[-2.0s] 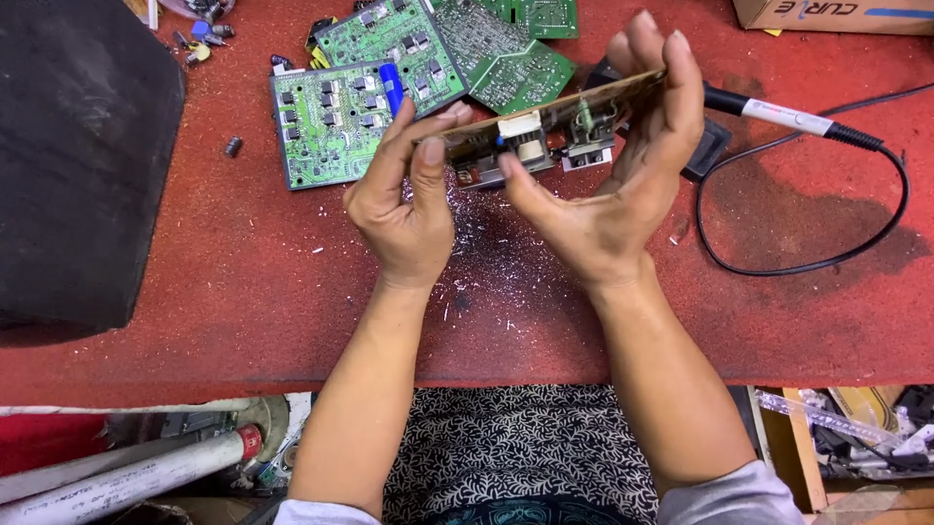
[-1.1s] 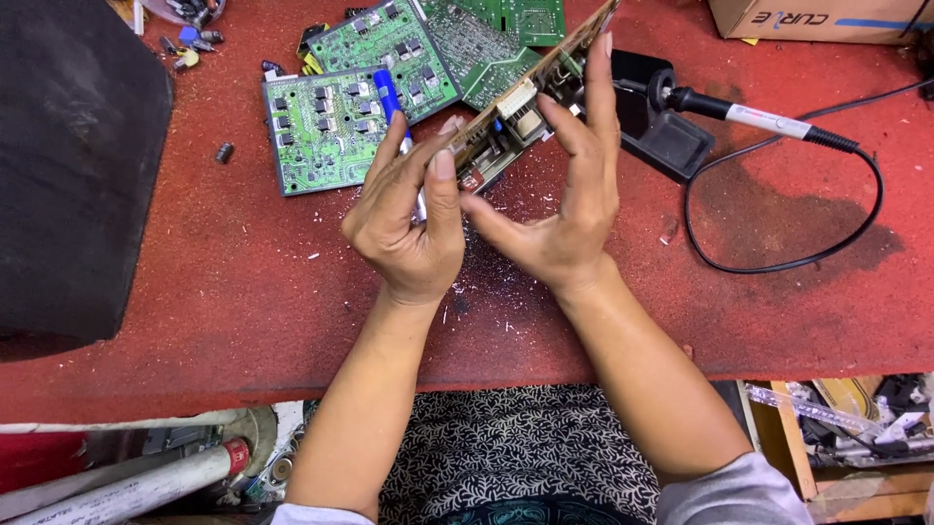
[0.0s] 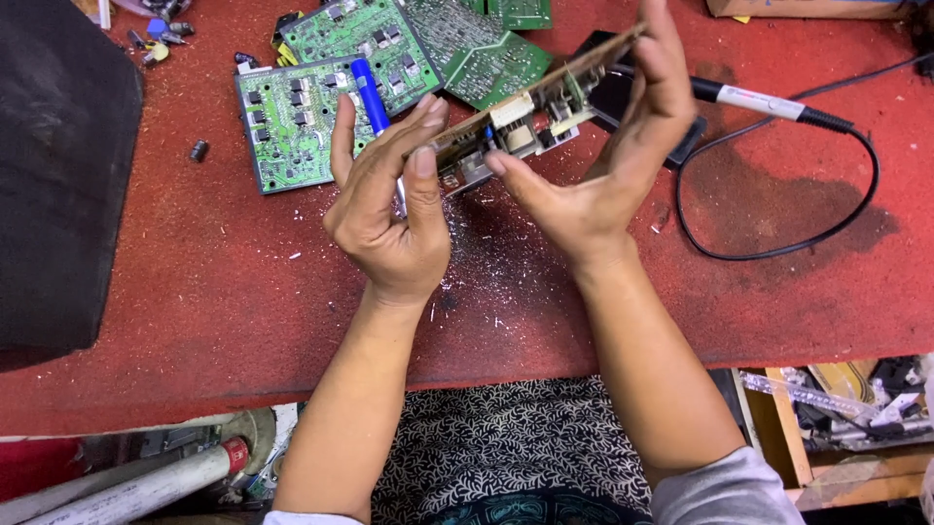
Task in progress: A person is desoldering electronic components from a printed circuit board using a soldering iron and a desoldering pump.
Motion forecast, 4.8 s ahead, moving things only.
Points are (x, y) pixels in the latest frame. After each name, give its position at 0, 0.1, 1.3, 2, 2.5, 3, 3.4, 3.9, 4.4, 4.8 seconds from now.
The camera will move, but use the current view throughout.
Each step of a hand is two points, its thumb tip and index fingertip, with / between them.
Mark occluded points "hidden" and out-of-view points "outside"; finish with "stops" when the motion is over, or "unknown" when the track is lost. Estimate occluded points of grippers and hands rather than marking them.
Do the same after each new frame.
green and brown circuit board with transformer: (534, 109) (535, 103) (520, 103) (527, 106) (534, 112) (535, 108) (550, 117) (554, 123) (595, 125) (515, 97)
left hand: (426, 150)/(444, 133) (436, 155)/(451, 139) (440, 167)/(458, 137) (419, 160)/(446, 138) (425, 170)/(450, 147) (432, 174)/(457, 150) (440, 172)/(432, 142) (437, 208)/(451, 167) (451, 342)/(470, 196) (436, 142)/(448, 126)
right hand: (490, 155)/(642, 46) (481, 160)/(665, 24) (503, 147)/(533, 119) (496, 146)/(660, 57) (486, 172)/(673, 43) (496, 145)/(658, 25) (600, 127)/(678, 32) (708, 123)/(694, 65) (857, 273)/(774, 106) (659, 76)/(601, 41)

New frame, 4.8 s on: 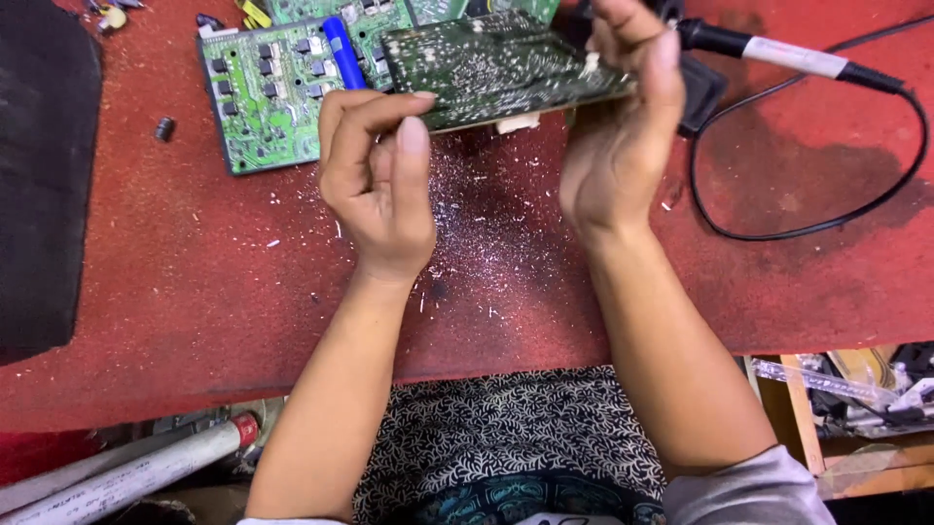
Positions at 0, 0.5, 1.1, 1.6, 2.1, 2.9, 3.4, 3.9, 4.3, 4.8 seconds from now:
green and brown circuit board with transformer: (504, 70) (511, 80) (469, 84) (518, 139) (500, 155) stops
blue and silver desoldering pump: (355, 85) (355, 85) (340, 120) (652, 320) (569, 218) (360, 72) (365, 75) (414, 95) (427, 113) (359, 145)
black and white soldering iron: (768, 51) (768, 51) (768, 51) (768, 51) (768, 51) (774, 76) (911, 81) (767, 214) (746, 242) (710, 266)
left hand: (410, 128)/(425, 108) (441, 134)/(426, 109) (387, 137)/(372, 115) (516, 252)/(485, 219) (503, 279)/(465, 197) (325, 13)/(356, 1) (318, 48)/(377, 12) (373, 70)/(421, 20) (430, 98)/(439, 62) (292, 122)/(374, 84)
right hand: (670, 45)/(602, 1) (548, 254)/(548, 259) (393, 180)/(416, 186) (726, 355)/(733, 338) (575, 280)/(585, 261) (735, 51)/(732, 79) outside/(896, 103) (699, 194)/(707, 194) (677, 218)/(686, 215) (637, 241)/(653, 229)

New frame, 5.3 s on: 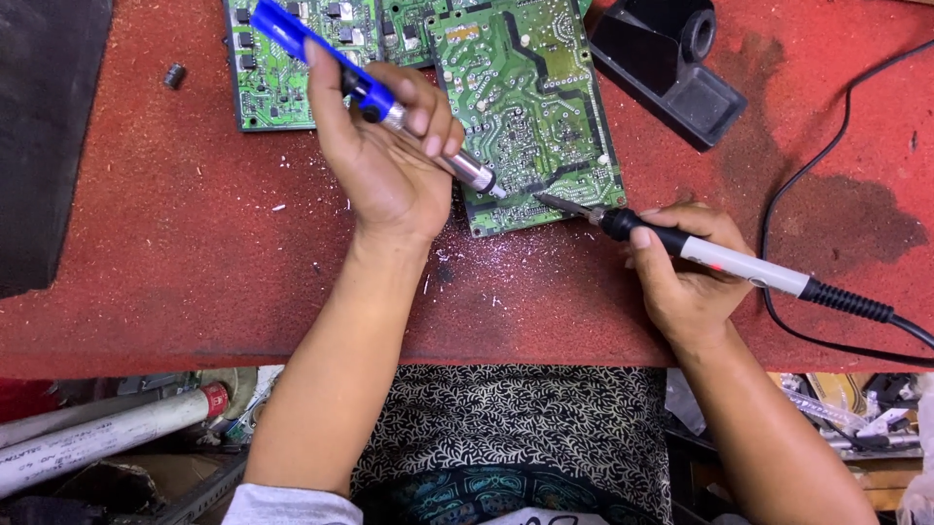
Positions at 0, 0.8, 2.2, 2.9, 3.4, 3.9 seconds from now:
blue and silver desoldering pump: (393, 114) (450, 113) stops
black and white soldering iron: (706, 254) (691, 265) (679, 286) (685, 279) (712, 246) (701, 252)
left hand: (318, 59)/(407, 100) (408, 79)/(477, 87) (424, 91)/(487, 94) (422, 88)/(487, 94) (420, 85)/(484, 89) (418, 79)/(485, 84)
right hand: (639, 227)/(656, 219) (628, 233)/(656, 229) (622, 252)/(653, 250) (630, 243)/(645, 239) (657, 220)/(671, 222) (640, 228)/(654, 227)

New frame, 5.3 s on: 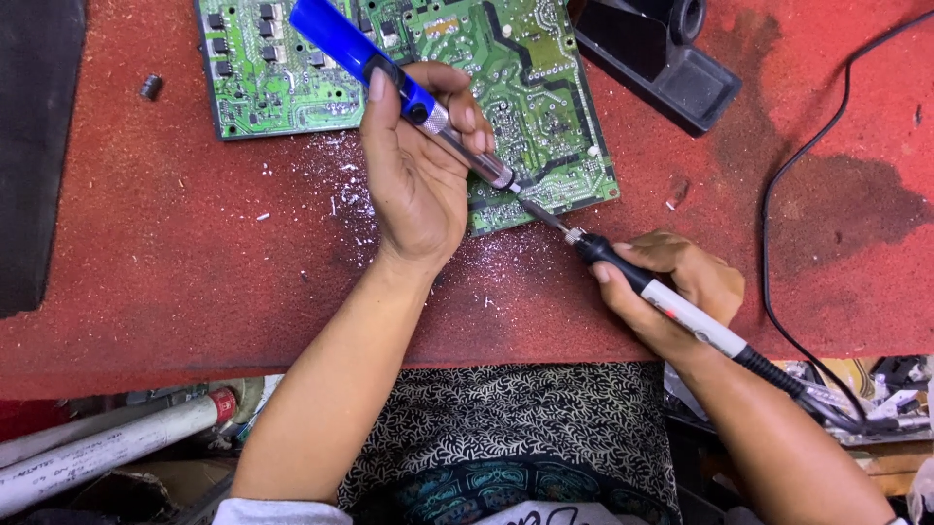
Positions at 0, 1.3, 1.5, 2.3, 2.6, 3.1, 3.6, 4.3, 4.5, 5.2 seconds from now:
blue and silver desoldering pump: (430, 118) (496, 139) (562, 173) (364, 116) (368, 114) (404, 106) (427, 112) (444, 111) (444, 111) (460, 114)
black and white soldering iron: (664, 299) (694, 288) (686, 283) (668, 291) (669, 290) (668, 290) (673, 290) (666, 291) (666, 294) (656, 306)
left hand: (380, 85)/(460, 85) (527, 154)/(552, 125) (579, 188)/(583, 153) (298, 53)/(347, 73) (307, 62)/(367, 86) (358, 74)/(409, 48) (388, 84)/(429, 48) (414, 85)/(443, 47) (414, 88)/(438, 45) (429, 96)/(463, 47)
right hand: (597, 267)/(626, 260) (633, 247)/(665, 244) (629, 243)/(656, 234) (606, 257)/(635, 246) (609, 255)/(636, 242) (608, 254)/(634, 244) (611, 252)/(637, 243) (606, 254)/(635, 246) (605, 257)/(636, 249) (597, 271)/(625, 258)

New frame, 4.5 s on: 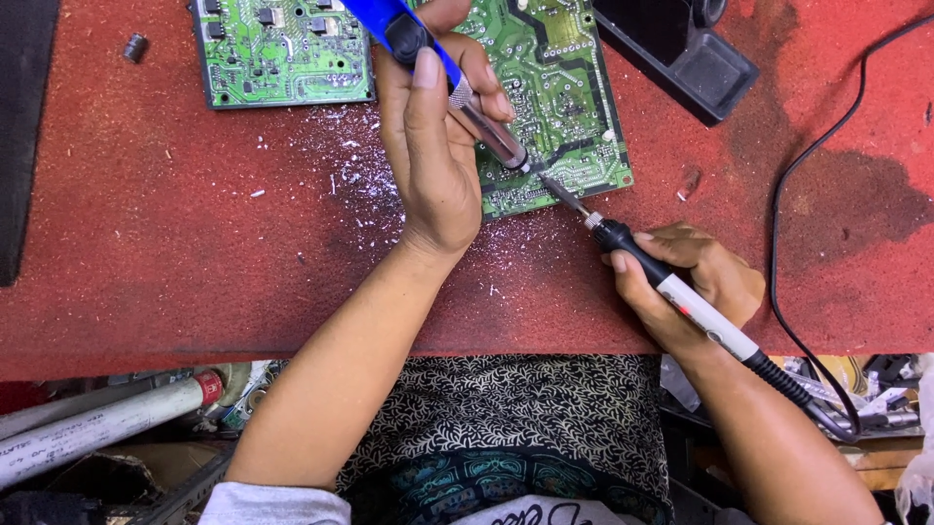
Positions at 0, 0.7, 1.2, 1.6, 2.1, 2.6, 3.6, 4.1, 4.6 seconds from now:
blue and silver desoldering pump: (458, 92) (475, 96) (541, 108) (497, 65) (391, 97) (394, 92) (461, 95) (469, 95) (484, 99)
black and white soldering iron: (679, 295) (668, 307) (720, 287) (717, 286) (688, 292) (683, 292) (655, 317) stops
left hand: (428, 64)/(454, 17) (444, 75)/(481, 21) (579, 125)/(580, 50) (529, 84)/(537, 18) (340, 15)/(371, 34) (332, 39)/outside (418, 66)/(456, 16) (426, 65)/(464, 19) (448, 74)/(485, 22)
right hand: (615, 254)/(648, 247) (607, 268)/(637, 256) (659, 239)/(699, 237) (654, 239)/(688, 236) (623, 250)/(655, 238) (617, 251)/(649, 238) (596, 270)/(624, 266) (596, 267)/(625, 261) (601, 266)/(632, 264)

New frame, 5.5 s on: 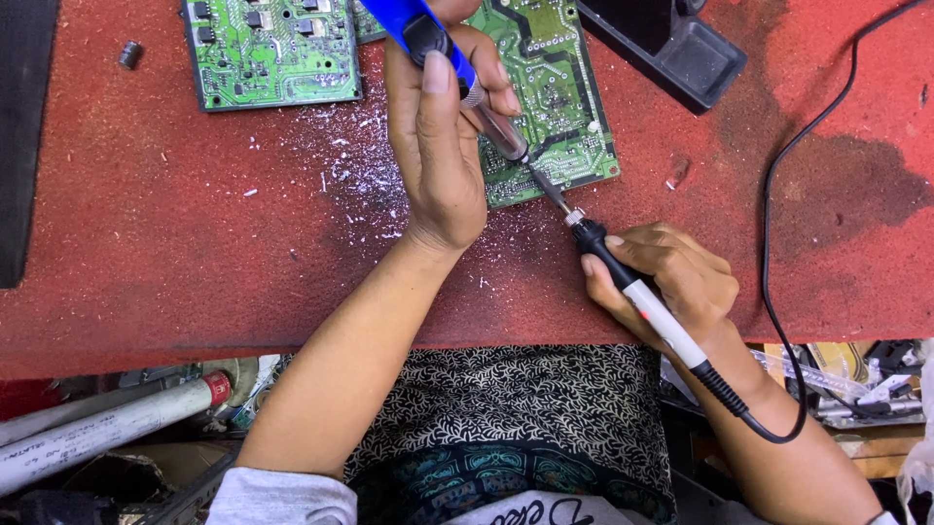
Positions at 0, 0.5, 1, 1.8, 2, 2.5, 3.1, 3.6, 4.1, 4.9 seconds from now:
blue and silver desoldering pump: (470, 92) (473, 95) (476, 95) (549, 85) (448, 67) (440, 40) (441, 69) (459, 72) stops
black and white soldering iron: (645, 302) (628, 314) (627, 315) (708, 280) (679, 287) (659, 300) (656, 296) (664, 296) (673, 277) (638, 308)
left hand: (434, 64)/(467, 12) (438, 72)/(469, 19) (446, 72)/(477, 21) (579, 98)/(572, 27) (470, 60)/(474, 34) outside/(429, 7) (394, 1)/(433, 18) (422, 9)/(461, 37) (433, 13)/(469, 36) (432, 16)/(467, 39)
right hand: (587, 258)/(617, 250) (575, 267)/(604, 260) (574, 269)/(602, 265) (649, 234)/(685, 230) (620, 245)/(650, 240) (599, 260)/(631, 251) (599, 254)/(628, 252) (605, 256)/(633, 249) (614, 242)/(640, 234) (584, 263)/(617, 263)

